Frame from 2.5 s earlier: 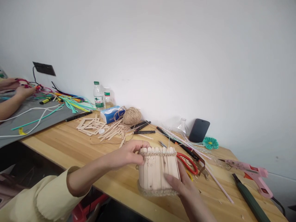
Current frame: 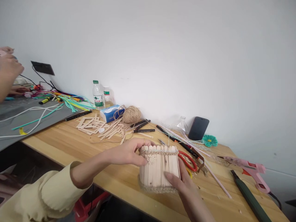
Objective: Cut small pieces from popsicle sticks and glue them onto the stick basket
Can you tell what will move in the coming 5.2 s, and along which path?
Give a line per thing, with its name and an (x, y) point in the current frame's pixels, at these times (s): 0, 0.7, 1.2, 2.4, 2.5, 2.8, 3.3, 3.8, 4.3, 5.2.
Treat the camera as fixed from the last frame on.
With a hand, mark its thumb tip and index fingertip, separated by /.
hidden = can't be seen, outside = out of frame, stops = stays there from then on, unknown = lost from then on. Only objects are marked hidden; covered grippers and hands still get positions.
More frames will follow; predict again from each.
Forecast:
popsicle stick basket with twine trim: (159, 168) (176, 147) (177, 142) (179, 142) (179, 141) (177, 140) (161, 132) (153, 135) (156, 138) (149, 140)
left hand: (148, 165)/(158, 155) (169, 149)/(172, 125) (173, 138)/(175, 126) (172, 143)/(171, 124) (173, 144)/(173, 127) (173, 144)/(172, 129) (160, 137)/(156, 123) (151, 140)/(149, 127) (153, 140)/(153, 130) (147, 143)/(146, 126)
right hand: (166, 168)/(167, 151) (181, 150)/(184, 139) (180, 145)/(185, 138) (182, 144)/(187, 138) (183, 144)/(187, 138) (184, 143)/(187, 137) (188, 144)/(188, 144) (174, 147)/(173, 149) (166, 133)/(162, 132) (153, 135)/(151, 131)

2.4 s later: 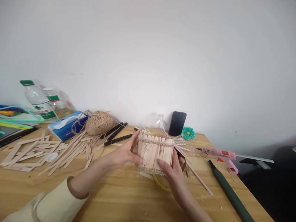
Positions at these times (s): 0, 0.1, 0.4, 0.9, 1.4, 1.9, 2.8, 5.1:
popsicle stick basket with twine trim: (155, 153) (155, 152) (154, 150) (134, 142) (125, 148) (129, 151) (118, 160) (97, 112)
left hand: (145, 163)/(145, 129) (147, 164)/(148, 132) (148, 161)/(147, 135) (132, 153)/(128, 130) (121, 158)/(121, 136) (123, 158)/(125, 140) (116, 165)/(114, 139) (99, 118)/(98, 112)
right hand: (159, 157)/(164, 142) (160, 156)/(165, 142) (161, 154)/(165, 141) (166, 152)/(166, 149) (151, 159)/(151, 160) (139, 146)/(133, 146) (122, 152)/(118, 148) (144, 143)/(143, 147)

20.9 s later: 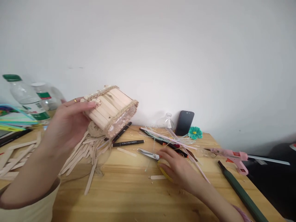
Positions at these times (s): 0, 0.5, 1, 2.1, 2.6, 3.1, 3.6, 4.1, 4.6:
popsicle stick basket with twine trim: hidden (76, 95) (55, 93) (125, 138) (111, 117) (131, 145) stops
red and yellow handled scissors: (163, 162) (163, 162) hidden (163, 160) (167, 152) (166, 160) (164, 164) stops
right hand: (163, 161)/(156, 156) (125, 147)/(117, 139) (116, 140)/(115, 135) (171, 168)/(162, 157) (168, 156)/(170, 150) (164, 165)/(165, 149) (169, 167)/(165, 149) stops

